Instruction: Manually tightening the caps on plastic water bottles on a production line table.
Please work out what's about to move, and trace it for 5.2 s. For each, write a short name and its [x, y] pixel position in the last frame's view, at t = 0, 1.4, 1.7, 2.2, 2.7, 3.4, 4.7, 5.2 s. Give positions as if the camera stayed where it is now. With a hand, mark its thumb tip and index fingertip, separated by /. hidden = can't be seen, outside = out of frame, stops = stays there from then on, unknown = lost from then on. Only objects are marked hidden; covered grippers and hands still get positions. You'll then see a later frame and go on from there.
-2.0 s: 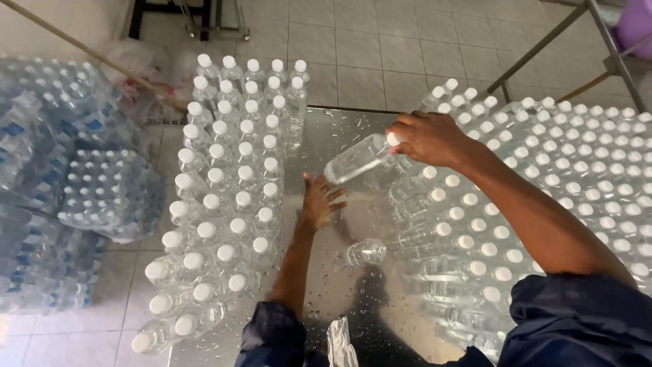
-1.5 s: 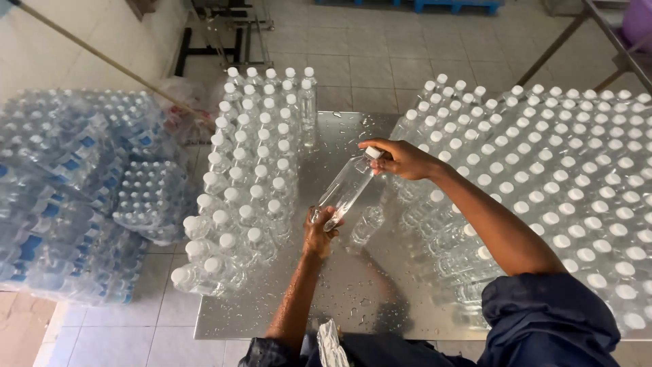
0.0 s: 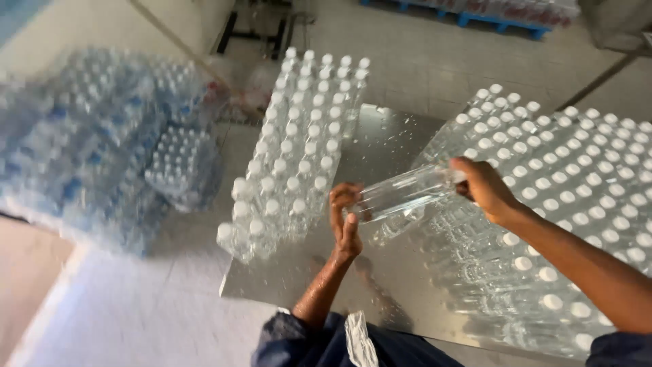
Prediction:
clear water bottle with white cap: [404, 193] [412, 234] [432, 249] [438, 218] [398, 143] [350, 116] stops
clear water bottle with white cap: hidden hidden hidden hidden hidden hidden [407, 183] [389, 200]
left hand: [344, 207]/[348, 190] [374, 254]/[372, 224] [357, 208]/[399, 201] [384, 223]/[394, 217] [366, 208]/[362, 194] [363, 220]/[359, 214] [344, 167]/[371, 162] [344, 162]/[388, 161]
right hand: [449, 159]/[472, 189] [483, 214]/[476, 217] [482, 290]/[501, 265] [494, 225]/[485, 201] [395, 123]/[417, 137] [381, 107]/[389, 100] [454, 140]/[472, 160] [431, 205]/[459, 185]

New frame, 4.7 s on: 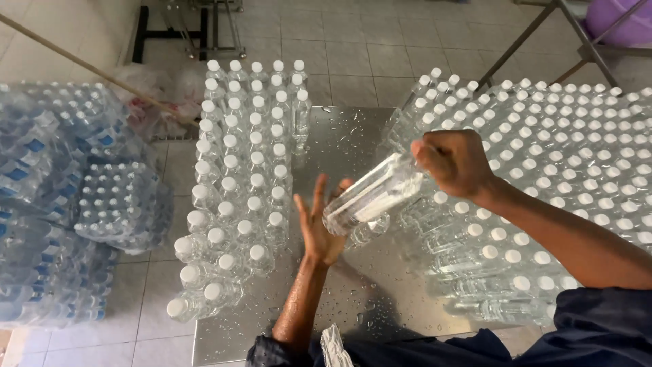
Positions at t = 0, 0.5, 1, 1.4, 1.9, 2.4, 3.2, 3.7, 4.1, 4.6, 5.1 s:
clear water bottle with white cap: [374, 193] [370, 223] [410, 202] [395, 207] [398, 267] [407, 205] [299, 131] stops
clear water bottle with white cap: hidden hidden hidden hidden hidden hidden hidden [406, 127] [395, 129] [390, 138] [340, 168]
left hand: [304, 197]/[332, 181] [304, 197]/[351, 183] [362, 235]/[368, 202] [377, 240]/[371, 198] [367, 217]/[391, 234] [370, 226]/[371, 207] [333, 198]/[333, 190] [401, 145]/[393, 118] [383, 143]/[383, 129] [391, 150]/[380, 133] [342, 181]/[331, 169]
right hand: [416, 156]/[437, 173] [406, 253]/[433, 223] [433, 165]/[474, 180] [403, 180]/[442, 172] [421, 302]/[441, 265] [443, 176]/[451, 187] [298, 121]/[313, 119] [480, 108]/[484, 110] [487, 149]/[488, 151] [457, 157]/[457, 156] [362, 149]/[365, 147]

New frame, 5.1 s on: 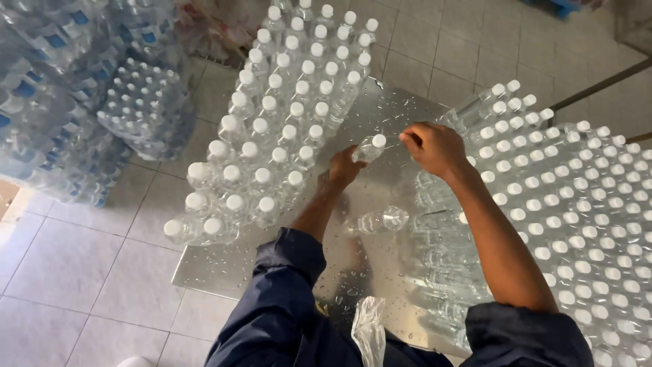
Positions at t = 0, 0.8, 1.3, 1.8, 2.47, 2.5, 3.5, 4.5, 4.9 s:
clear water bottle with white cap: [368, 150] [365, 161] [376, 177] [394, 204] [412, 184] [413, 185] [360, 141] [330, 117] [330, 117]
clear water bottle with white cap: hidden hidden hidden hidden hidden hidden hidden [396, 154] [365, 159]
left hand: [365, 163]/[358, 147] [368, 178]/[359, 154] [331, 166]/[353, 172] [340, 162]/[372, 171] [344, 178]/[357, 169] [348, 190]/[359, 179] [335, 159]/[338, 158] [393, 168]/[387, 151] [364, 172]/[357, 154]
right hand: [402, 138]/[406, 137] [369, 150]/[390, 153] [388, 197]/[406, 186] [458, 193]/[477, 189] [486, 156]/[490, 197] [479, 159]/[481, 195] [373, 115]/[387, 138] [424, 204]/[428, 194] [395, 160]/[398, 153]

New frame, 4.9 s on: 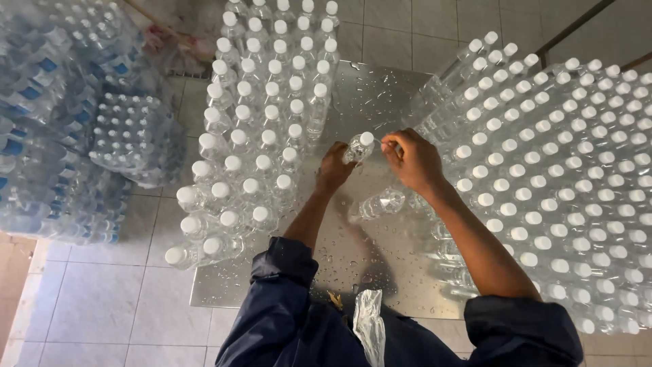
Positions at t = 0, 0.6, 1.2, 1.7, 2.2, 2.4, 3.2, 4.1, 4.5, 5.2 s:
clear water bottle with white cap: [358, 149] [351, 158] [377, 204] [383, 196] [367, 243] [395, 269] [344, 155] [309, 142] stops
clear water bottle with white cap: hidden hidden hidden hidden hidden hidden hidden [440, 120] [393, 126] [355, 157]
left hand: [359, 162]/[349, 146] [351, 178]/[343, 151] [336, 173]/[353, 189] [335, 172]/[350, 174] [323, 187]/[366, 217] [353, 222]/[372, 241] [332, 200]/[325, 182] [427, 135]/[435, 103] [397, 139]/[389, 122] [361, 173]/[350, 143]
right hand: [385, 147]/[386, 140] [366, 153]/[360, 141] [400, 219]/[422, 189] [432, 224]/[453, 205] [419, 328]/[442, 284] [461, 323]/[485, 286] [344, 137]/[364, 143] [442, 241]/[439, 228] [456, 264]/[451, 256] [374, 152]/[362, 139]

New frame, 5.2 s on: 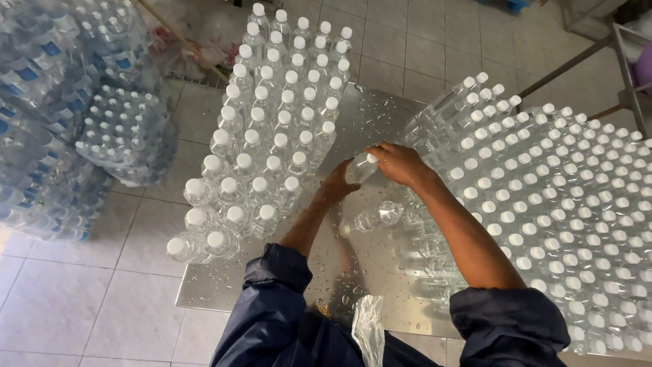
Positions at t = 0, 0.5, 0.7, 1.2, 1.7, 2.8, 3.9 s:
clear water bottle with white cap: [360, 169] [369, 190] [389, 195] [391, 206] [411, 285] [329, 175] [317, 172]
left hand: [362, 186]/[354, 157] [330, 177]/[352, 169] [347, 174]/[358, 186] [336, 185]/[354, 187] [382, 223]/[407, 250] [323, 250]/[319, 237] [379, 196]/[365, 164]
right hand: [381, 165]/[370, 152] [397, 188]/[397, 169] [429, 188]/[447, 186] [445, 216]/[457, 217] [461, 334]/[482, 293] [333, 160]/[352, 169] [442, 161]/[452, 154]

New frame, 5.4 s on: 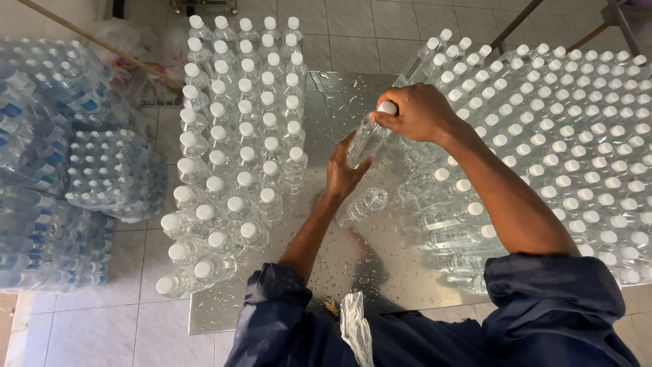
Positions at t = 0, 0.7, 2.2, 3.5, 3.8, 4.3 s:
clear water bottle with white cap: [368, 140] [369, 151] [387, 262] [335, 249] [307, 207] [312, 195]
left hand: [372, 159]/[355, 131] [370, 173]/[350, 135] [327, 246]/[343, 236] [300, 257]/[300, 239] [316, 251]/[318, 241] [413, 216]/[399, 181]
right hand: [376, 118]/[383, 112] [380, 132]/[385, 116] [450, 260]/[455, 248] [367, 226]/[379, 247] [293, 189]/[313, 192] [355, 259]/[358, 240]

